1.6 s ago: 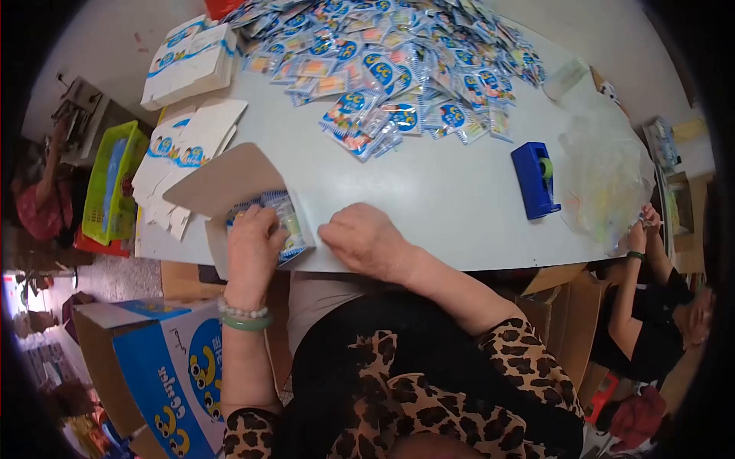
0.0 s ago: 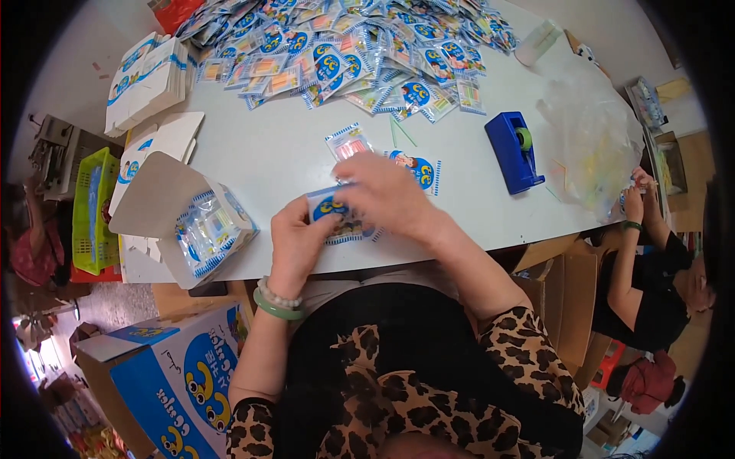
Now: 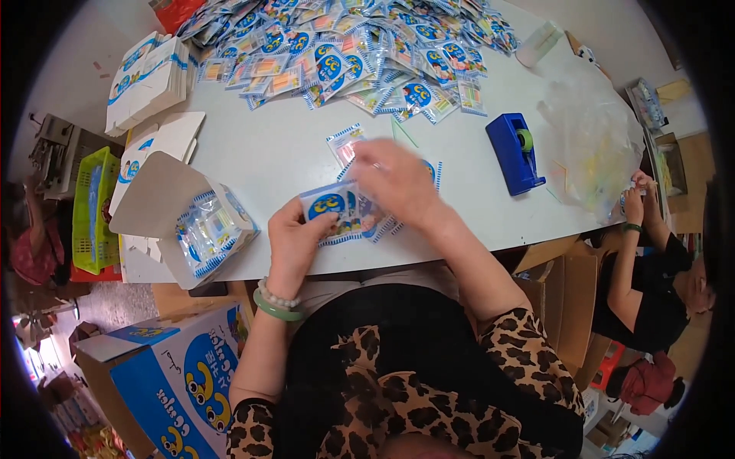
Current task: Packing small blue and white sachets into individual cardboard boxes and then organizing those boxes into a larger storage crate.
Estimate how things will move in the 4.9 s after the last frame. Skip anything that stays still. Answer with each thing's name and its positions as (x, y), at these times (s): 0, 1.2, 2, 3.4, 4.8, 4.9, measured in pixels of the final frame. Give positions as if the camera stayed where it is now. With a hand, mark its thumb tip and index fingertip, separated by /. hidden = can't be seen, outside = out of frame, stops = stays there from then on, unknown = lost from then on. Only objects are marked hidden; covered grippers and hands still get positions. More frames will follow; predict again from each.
stack of blue and white sachets: (334, 211) (317, 203) (313, 215) (308, 213) (294, 225) (292, 224)
sachet with pink candy sticks: (348, 146) (348, 146) (348, 146) (369, 113) (295, 225) (294, 225)
blue and white sachet: hidden hidden hidden (361, 208) (340, 229) (347, 229)
left hand: (330, 219)/(325, 207) (312, 201)/(314, 193) (298, 207)/(297, 198) (293, 205)/(295, 191) (280, 210)/(289, 196) (280, 209)/(290, 195)
right hand: (357, 176)/(361, 163) (408, 133)/(405, 125) (332, 191)/(334, 181) (362, 128)/(362, 109) (337, 228)/(338, 205) (356, 225)/(360, 204)

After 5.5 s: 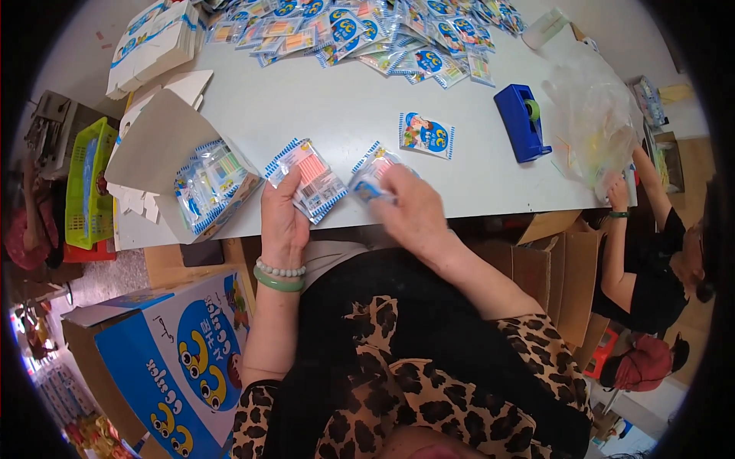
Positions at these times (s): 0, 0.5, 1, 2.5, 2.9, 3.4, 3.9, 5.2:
stack of blue and white sachets: (305, 180) (311, 180) (331, 166) (317, 178) (316, 175) (318, 175) (324, 169) (319, 185)
blue and white sachet: (370, 184) (362, 183) (331, 168) hidden hidden hidden hidden hidden
blue and white sachet: (426, 134) (426, 134) (426, 134) (416, 165) (411, 116) (389, 108) (332, 158) hidden
blue and white sachet: hidden hidden hidden (397, 132) (397, 132) (397, 132) (397, 132) (362, 130)
left hand: (294, 166)/(299, 152) (297, 167)/(300, 154) (306, 155)/(322, 142) (304, 173)/(310, 153) (307, 169)/(311, 149) (308, 170)/(314, 148) (303, 158)/(317, 142) (311, 177)/(311, 167)
right hand: (378, 201)/(388, 186) (373, 197)/(379, 180) (343, 162)/(354, 164) (423, 170)/(425, 152) (412, 107)/(426, 112) (396, 118)/(413, 100) (333, 164)/(337, 127) (369, 139)/(371, 119)

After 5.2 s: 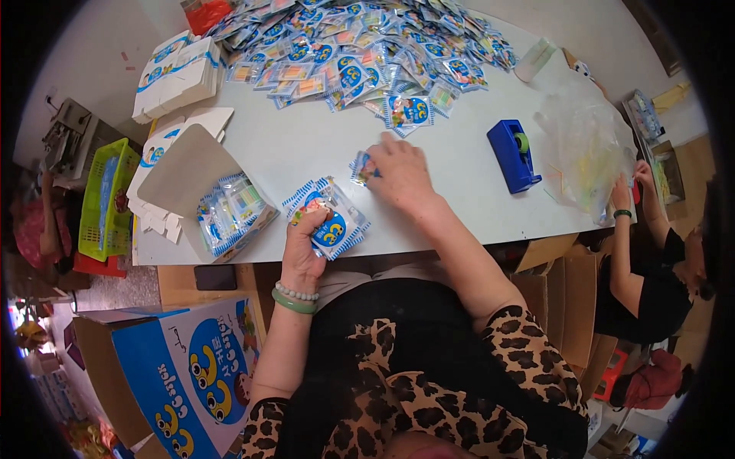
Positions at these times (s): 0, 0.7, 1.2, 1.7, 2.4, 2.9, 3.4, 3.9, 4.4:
stack of blue and white sachets: (328, 218) (333, 199) (332, 213) (332, 213) (331, 216) (345, 201) (381, 163) (374, 209) (358, 214)
blue and white sachet: (367, 169) (339, 185) hidden hidden hidden hidden hidden hidden hidden
sachet with green candy sticks: (409, 111) (409, 111) (403, 112) (413, 143) (413, 143) (413, 143) (408, 154) (385, 164) (387, 163)
blue and white sachet: (443, 98) (443, 98) (443, 98) (449, 106) (447, 134) stops
left hand: (322, 211)/(321, 201) (314, 186)/(329, 178) (323, 207)/(321, 197) (321, 213)/(321, 200) (317, 217)/(319, 197) (339, 195)/(344, 182) (387, 157)/(389, 149) (381, 202)/(378, 189) (355, 211)/(354, 186)
right hand: (374, 177)/(376, 159) (341, 198)/(347, 183) (401, 123)/(408, 109) (452, 110)/(456, 103) (476, 151)/(486, 143) (453, 161)/(453, 155) (421, 159)/(417, 156) (409, 171)/(410, 149) (417, 162)/(414, 155)

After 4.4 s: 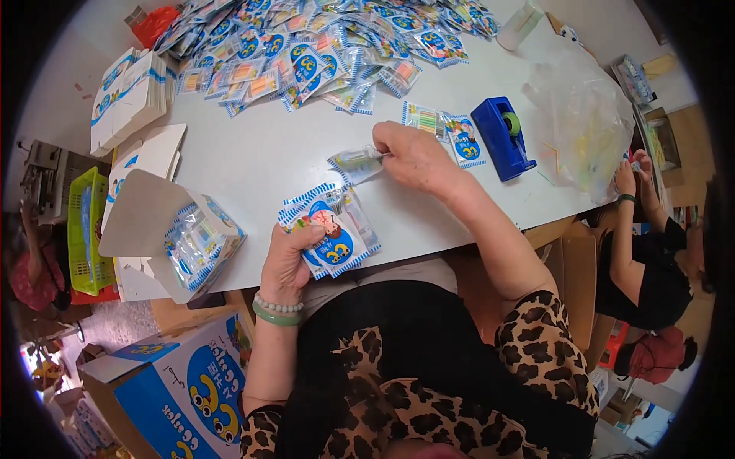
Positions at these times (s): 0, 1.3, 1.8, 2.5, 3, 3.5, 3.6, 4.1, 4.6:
sachet with green candy sticks: (357, 163) (385, 145) (461, 139) (432, 185) (438, 141) (425, 159) (420, 165) (420, 165) (432, 175)
blue and white sachet: (423, 120) (423, 120) (423, 120) (423, 120) (423, 118) (422, 135) (414, 136) (455, 119) (429, 156)
left hand: (325, 228)/(323, 195) (310, 240)/(310, 214) (318, 241)/(316, 218) (324, 247)/(323, 216) stops
right hand: (392, 158)/(387, 150) (404, 163)/(398, 147) (464, 149)/(477, 140) (453, 184)/(448, 172) (439, 139)/(442, 124) (435, 139)/(439, 123) (424, 148)/(428, 130) (447, 130)/(446, 123) (431, 168)/(447, 153)

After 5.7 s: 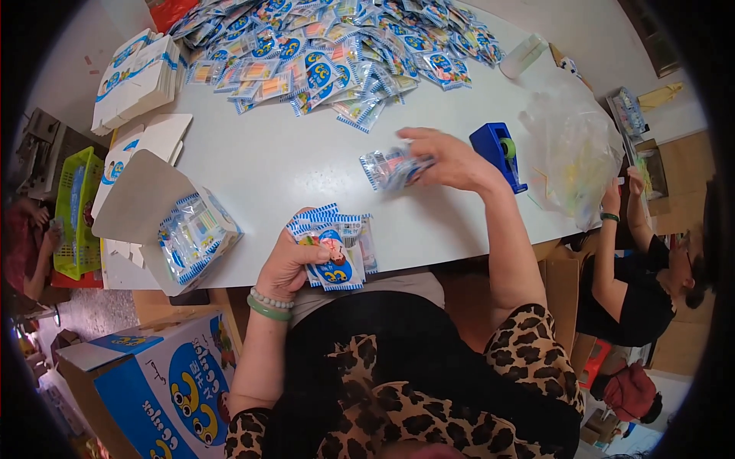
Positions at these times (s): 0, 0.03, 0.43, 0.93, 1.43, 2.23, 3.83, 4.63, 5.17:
stack of blue and white sachets: (333, 247) (336, 246) (336, 248) (334, 249) (333, 239) (323, 202) (172, 223) (197, 222) (183, 235)
sachet with green candy sticks: (393, 169) (394, 170) (403, 153) (387, 159) (381, 196) (380, 219) hidden hidden hidden
blue and white sachet: (396, 166) (396, 167) (406, 152) (391, 158) (385, 190) (376, 202) hidden hidden hidden
left hand: (331, 254)/(327, 215) (331, 254)/(327, 215) (333, 255)/(329, 216) (331, 256)/(327, 217) (325, 242)/(328, 215) (334, 200)/(316, 179) (176, 221)/(155, 195) (200, 208)/(159, 213) (177, 241)/(151, 229)
right hand: (419, 181)/(412, 164) (419, 184)/(406, 164) (411, 167)/(409, 145) (402, 175)/(407, 151) (401, 200)/(387, 177) (376, 219)/(373, 189) (195, 233)/(193, 198) (285, 209)/(278, 198) (217, 232)/(202, 218)

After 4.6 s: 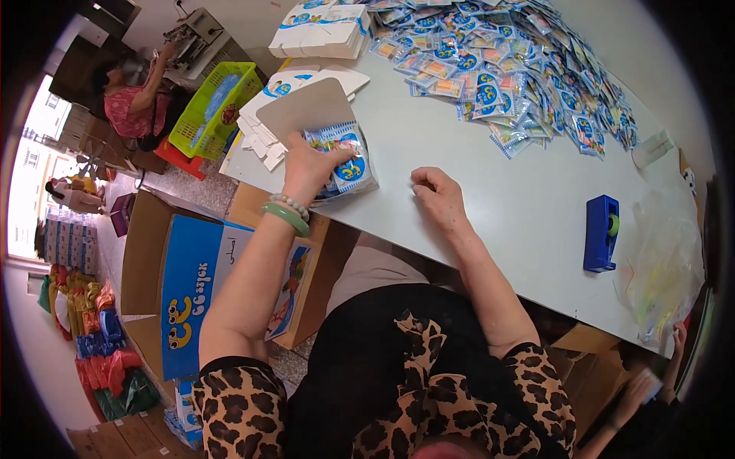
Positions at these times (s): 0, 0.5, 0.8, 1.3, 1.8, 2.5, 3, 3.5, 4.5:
small white cardboard box with lid: (324, 143) (324, 143) (324, 143) (324, 143) (324, 143) (325, 144) (361, 158) stops
stack of blue and white sachets: (340, 161) (330, 161) (332, 160) (335, 159) (336, 161) (336, 164) (369, 179) stops
left hand: (350, 151)/(309, 139) (319, 164)/(301, 144) (325, 164)/(311, 158) (333, 164)/(327, 153) (345, 173)/(342, 154) (295, 156)/(291, 142) (322, 156)/(341, 144) (364, 214)/(364, 199) (315, 171)/(316, 154)
right hand: (417, 188)/(414, 178) (361, 171)/(356, 154) (342, 167)/(346, 153) (342, 170)/(347, 150) (376, 148)/(375, 130) (353, 149)/(353, 128) (396, 169)/(397, 142) (398, 169)/(401, 143) (385, 165)/(388, 138)

